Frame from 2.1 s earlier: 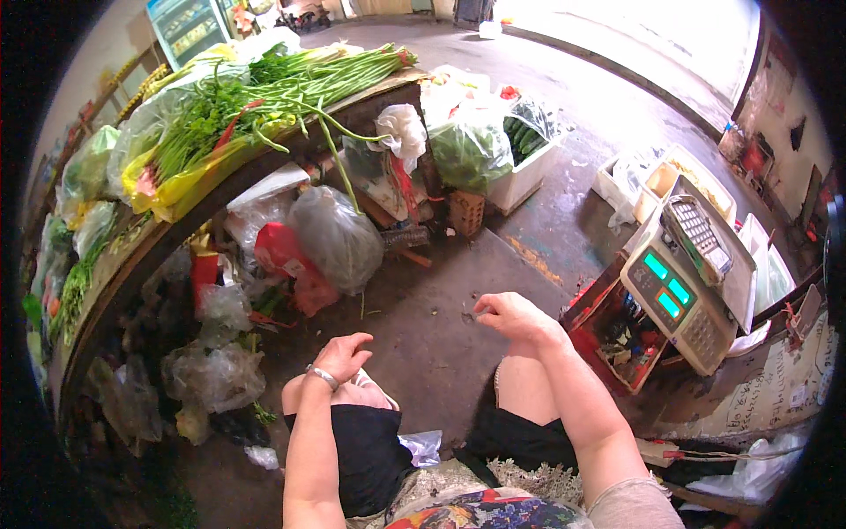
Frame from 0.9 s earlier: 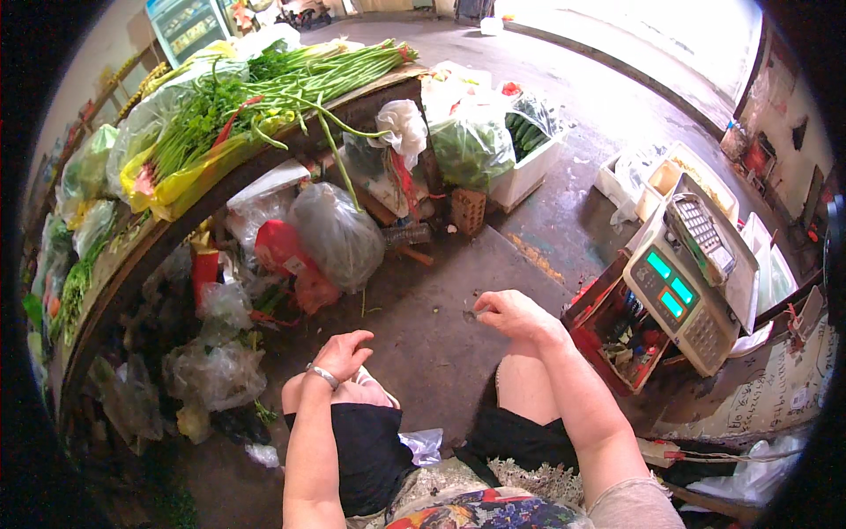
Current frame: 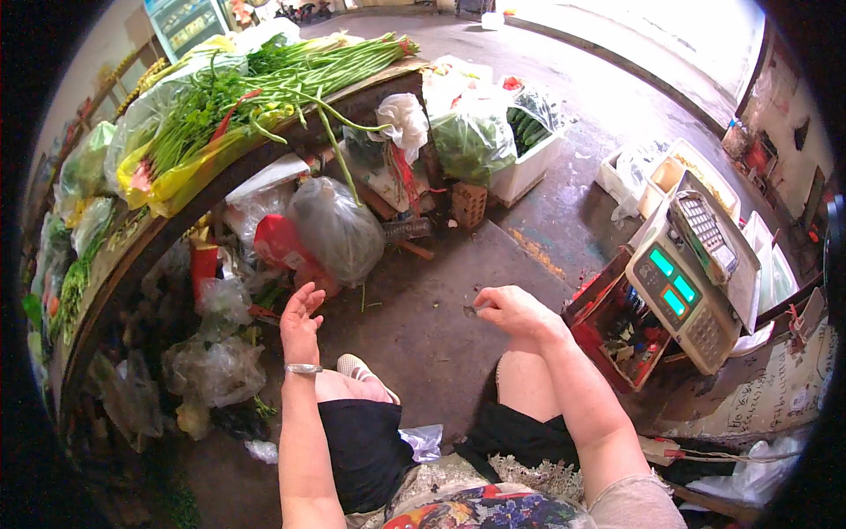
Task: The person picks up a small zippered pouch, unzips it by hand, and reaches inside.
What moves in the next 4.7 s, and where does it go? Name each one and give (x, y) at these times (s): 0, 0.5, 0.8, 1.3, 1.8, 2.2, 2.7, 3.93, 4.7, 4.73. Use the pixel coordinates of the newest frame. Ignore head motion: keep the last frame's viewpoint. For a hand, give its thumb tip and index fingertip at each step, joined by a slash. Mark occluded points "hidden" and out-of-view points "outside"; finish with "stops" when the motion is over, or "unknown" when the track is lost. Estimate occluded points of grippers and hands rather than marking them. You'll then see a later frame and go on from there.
left hand: (318, 325)/(314, 286) (319, 309)/(314, 289) (320, 301)/(312, 305) (303, 307)/(294, 315) (314, 306)/(300, 316) (311, 304)/(297, 314) (308, 305)/(293, 315) (302, 313)/(284, 318) stops

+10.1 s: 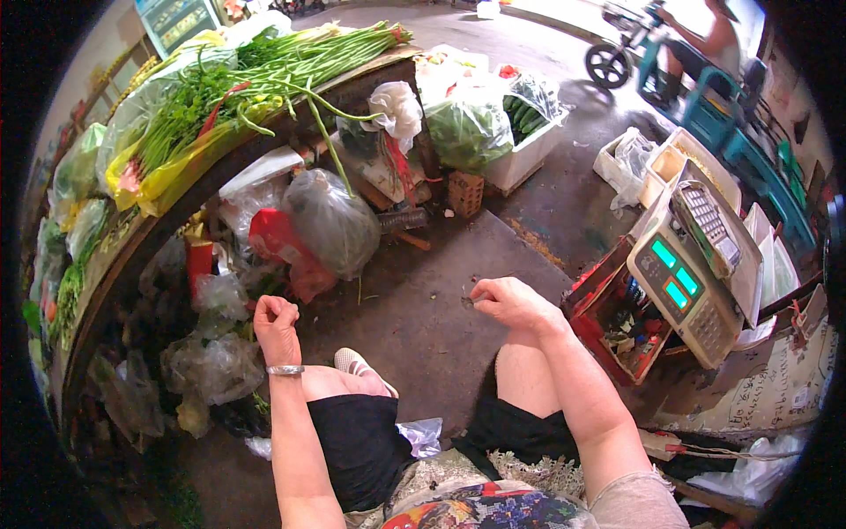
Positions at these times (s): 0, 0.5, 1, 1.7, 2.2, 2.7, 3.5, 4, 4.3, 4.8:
right hand: (482, 306)/(480, 300) (483, 306)/(479, 299) (483, 306)/(479, 300) (482, 306)/(479, 299) (482, 307)/(479, 299) (482, 307)/(479, 300) (482, 307)/(479, 301) (482, 307)/(479, 300) (487, 305)/(478, 298) (500, 293)/(476, 281)

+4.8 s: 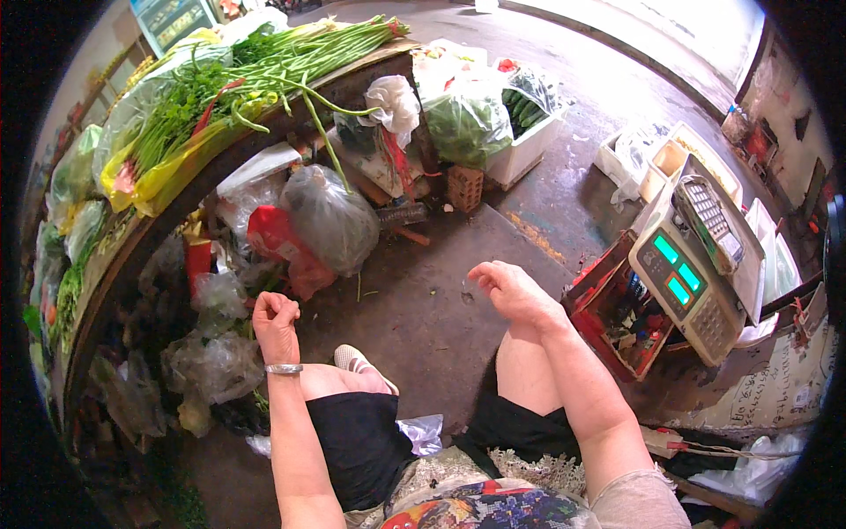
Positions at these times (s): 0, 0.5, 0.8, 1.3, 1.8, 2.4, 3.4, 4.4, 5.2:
right hand: (500, 289)/(476, 277) (497, 284)/(476, 274) (497, 283)/(478, 274) (487, 289)/(494, 281) (487, 295)/(493, 288) (482, 301)/(481, 291) stops

